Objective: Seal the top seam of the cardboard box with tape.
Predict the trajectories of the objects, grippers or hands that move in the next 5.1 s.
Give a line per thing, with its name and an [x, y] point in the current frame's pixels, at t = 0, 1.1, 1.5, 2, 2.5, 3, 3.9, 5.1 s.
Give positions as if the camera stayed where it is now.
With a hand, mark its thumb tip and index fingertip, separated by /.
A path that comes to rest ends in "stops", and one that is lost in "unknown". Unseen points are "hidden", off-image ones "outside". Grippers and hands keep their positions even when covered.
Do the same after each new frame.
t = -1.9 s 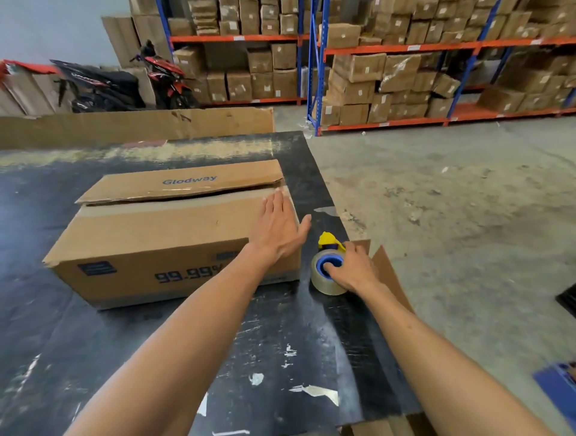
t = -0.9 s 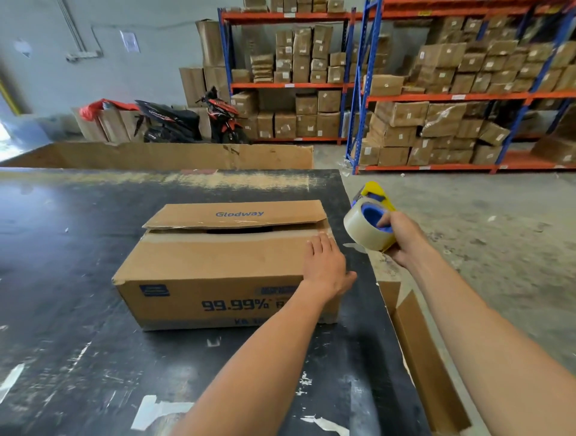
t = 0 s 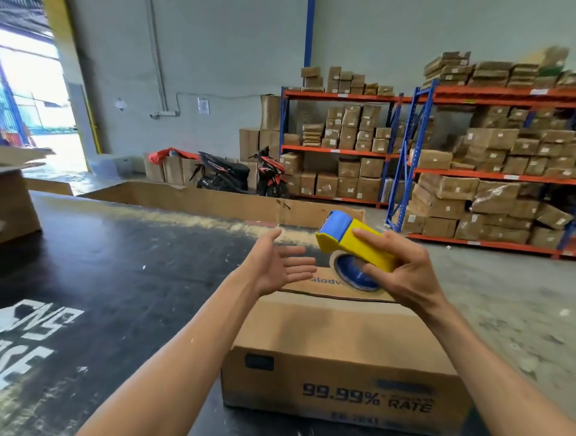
brown Glodway cardboard box: [347, 346] [347, 346] [347, 346] [347, 346] [347, 346] [347, 346] [342, 330] [357, 337]
yellow and blue tape dispenser: [356, 252] [339, 254] [328, 242] [332, 246] [333, 267] [325, 281] [325, 284] [365, 290]
left hand: [285, 232]/[307, 256] [255, 245]/[258, 257] [294, 235]/[305, 251] [282, 249]/[280, 240] [233, 271]/[230, 263] [238, 289]/[234, 282] [268, 295]/[259, 277] [346, 322]/[320, 287]
right hand: [359, 261]/[358, 227] [342, 261]/[335, 239] [333, 248]/[326, 224] [335, 251]/[328, 228] [331, 273]/[319, 255] [319, 284]/[306, 272] [317, 285]/[304, 274] [350, 292]/[338, 281]

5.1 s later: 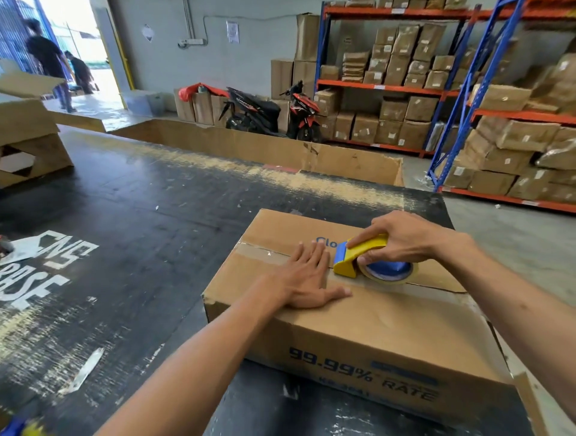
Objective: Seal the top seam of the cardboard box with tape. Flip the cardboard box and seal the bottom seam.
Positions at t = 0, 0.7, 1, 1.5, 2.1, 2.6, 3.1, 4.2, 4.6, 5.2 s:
brown Glodway cardboard box: [356, 310] [361, 313] [357, 311] [356, 306] [358, 303] [355, 302] [349, 300] [378, 317] [357, 332] [358, 341]
yellow and blue tape dispenser: [373, 258] [442, 274] [445, 274] [451, 275] [536, 297] [572, 317] [518, 326] [471, 278] [427, 307] [455, 365]
left hand: [348, 290]/[326, 247] [350, 291]/[332, 250] [414, 305]/[382, 253] [422, 306]/[387, 256] [520, 357]/[461, 277] [513, 355]/[458, 278] [506, 290]/[454, 282] [443, 379]/[419, 305] [411, 408]/[408, 335] [408, 387]/[416, 327]
right hand: [357, 257]/[345, 243] [427, 272]/[412, 258] [424, 273]/[410, 259] [433, 272]/[415, 255] [521, 294]/[489, 272] [565, 320]/[530, 292] [512, 343]/[490, 311] [474, 256]/[475, 238] [433, 278]/[434, 257] [467, 350]/[474, 305]

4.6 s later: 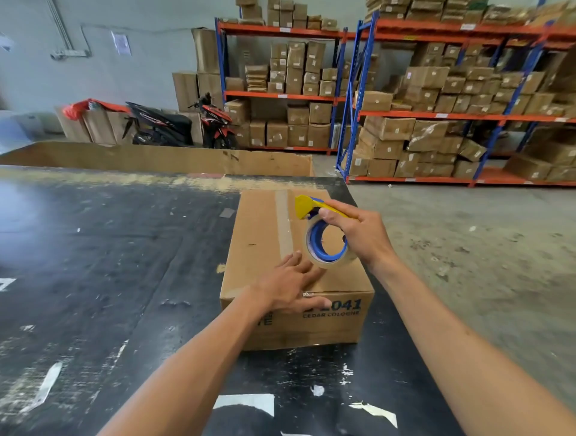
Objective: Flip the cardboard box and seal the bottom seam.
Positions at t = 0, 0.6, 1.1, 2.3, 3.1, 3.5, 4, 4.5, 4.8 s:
yellow and blue tape dispenser: [324, 230] [337, 248] [326, 292] [314, 288] [304, 292] [304, 292] [301, 290] [342, 288] [345, 293]
left hand: [330, 300]/[324, 264] [324, 283]/[324, 251] [274, 245]/[290, 271] [229, 276]/[232, 270] [228, 283]/[188, 249] [252, 294]/[262, 268] [265, 291]/[273, 261] [263, 293]/[270, 258] [268, 296]/[277, 261]
right hand: [322, 209]/[324, 200] [338, 234]/[341, 215] [322, 314]/[317, 276] [316, 309]/[301, 278] [310, 315]/[293, 291] [308, 315]/[291, 291] [305, 313]/[291, 293] [348, 313]/[322, 288] [367, 322]/[332, 295]

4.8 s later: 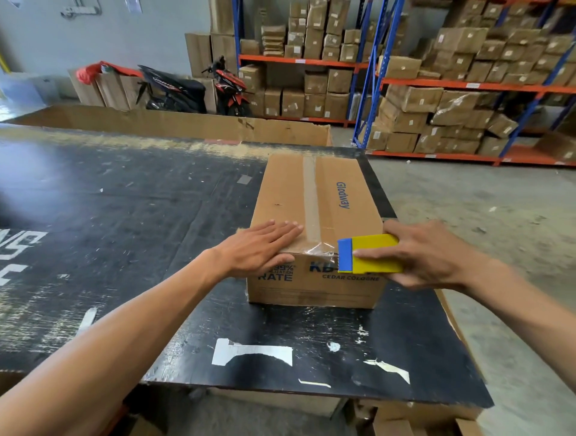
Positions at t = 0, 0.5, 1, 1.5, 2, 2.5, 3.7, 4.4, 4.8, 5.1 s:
brown Glodway cardboard box: [315, 229] [319, 226] [327, 225] [326, 226] [331, 226] [331, 224] [324, 225] [307, 227] [330, 235] [331, 238]
yellow and blue tape dispenser: [371, 255] [375, 252] [420, 253] [420, 253] [449, 254] [460, 254] [425, 242] [411, 208] [401, 209] [402, 201]
left hand: [293, 255]/[301, 223] [330, 256]/[334, 224] [333, 259]/[339, 225] [367, 259]/[368, 230] [369, 259]/[369, 229] [393, 258]/[384, 226] [394, 231]/[369, 213] [359, 242]/[320, 211] [297, 269]/[301, 222] [353, 269]/[321, 214]
right hand: [391, 284]/[357, 257] [382, 272]/[356, 254] [432, 275]/[403, 255] [433, 271]/[406, 255] [462, 274]/[436, 252] [471, 273]/[449, 244] [432, 270]/[422, 248] [403, 210]/[401, 186] [393, 207]/[395, 184] [396, 193]/[400, 173]

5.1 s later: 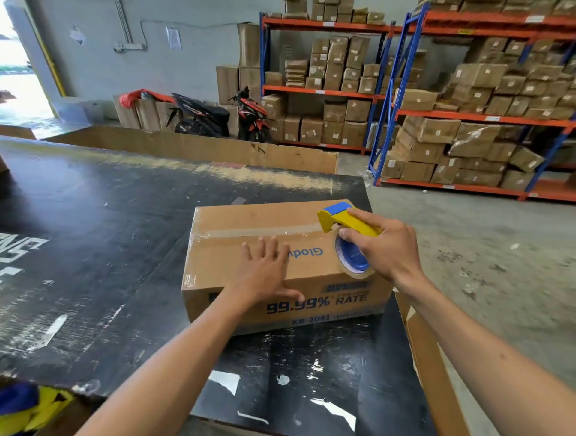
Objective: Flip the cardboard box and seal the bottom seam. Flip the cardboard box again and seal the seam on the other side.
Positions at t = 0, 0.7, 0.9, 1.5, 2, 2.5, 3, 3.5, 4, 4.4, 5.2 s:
brown Glodway cardboard box: [286, 265] [263, 246] [261, 244] [289, 247] [294, 247] stops
yellow and blue tape dispenser: [349, 234] [364, 229] [362, 231] [345, 232] [337, 233] [341, 244] [350, 244] [320, 260] [332, 258] [328, 263] [316, 265]
left hand: [306, 299]/[286, 240] [377, 273]/[337, 238] [354, 274]/[335, 240] [317, 279]/[321, 247] [312, 273]/[317, 251] [310, 270]/[316, 251] [272, 214]/[294, 241] [286, 233]/[292, 243] [251, 238]/[256, 243] [239, 250]/[244, 251] [236, 255]/[240, 250]
right hand: [342, 226]/[350, 206] [357, 217]/[368, 196] [356, 220]/[367, 201] [338, 220]/[349, 202] [329, 221]/[340, 203] [334, 233]/[342, 213] [346, 257]/[353, 222] [316, 279]/[317, 244] [328, 276]/[323, 244] [333, 281]/[316, 257] [321, 290]/[306, 268]

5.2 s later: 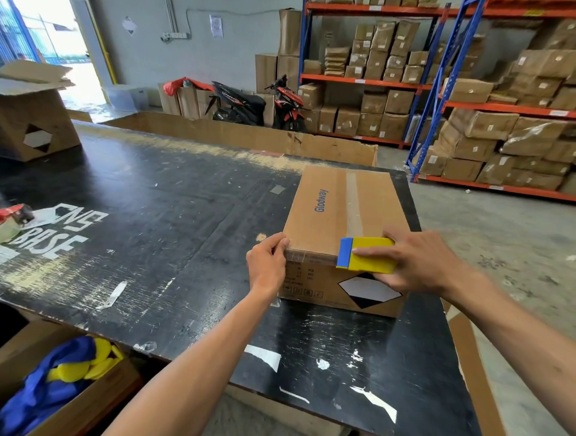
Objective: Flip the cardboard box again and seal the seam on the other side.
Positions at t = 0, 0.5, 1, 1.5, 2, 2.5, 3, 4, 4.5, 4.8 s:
brown Glodway cardboard box: [345, 238] [346, 236] [345, 234] [345, 233] [352, 233] [349, 234] [338, 232] [322, 227] stops
yellow and blue tape dispenser: [367, 255] [365, 254] [364, 253] [378, 257] [397, 257] [400, 258] [434, 268] [431, 271] [394, 288] [414, 280]
left hand: [284, 239]/[287, 236] [316, 236]/[324, 210] [327, 263]/[334, 229] [324, 256]/[334, 228] [348, 255]/[357, 223] [362, 260]/[365, 233] [347, 259]/[353, 232] [364, 266]/[369, 237] [368, 263]/[372, 233] [388, 260]/[382, 249]
right hand: [371, 281]/[356, 258] [368, 278]/[353, 255] [368, 280]/[353, 255] [382, 277]/[365, 255] [400, 273]/[381, 255] [404, 274]/[383, 254] [441, 294]/[419, 262] [437, 294]/[418, 266] [402, 308]/[396, 292] [417, 308]/[410, 282]

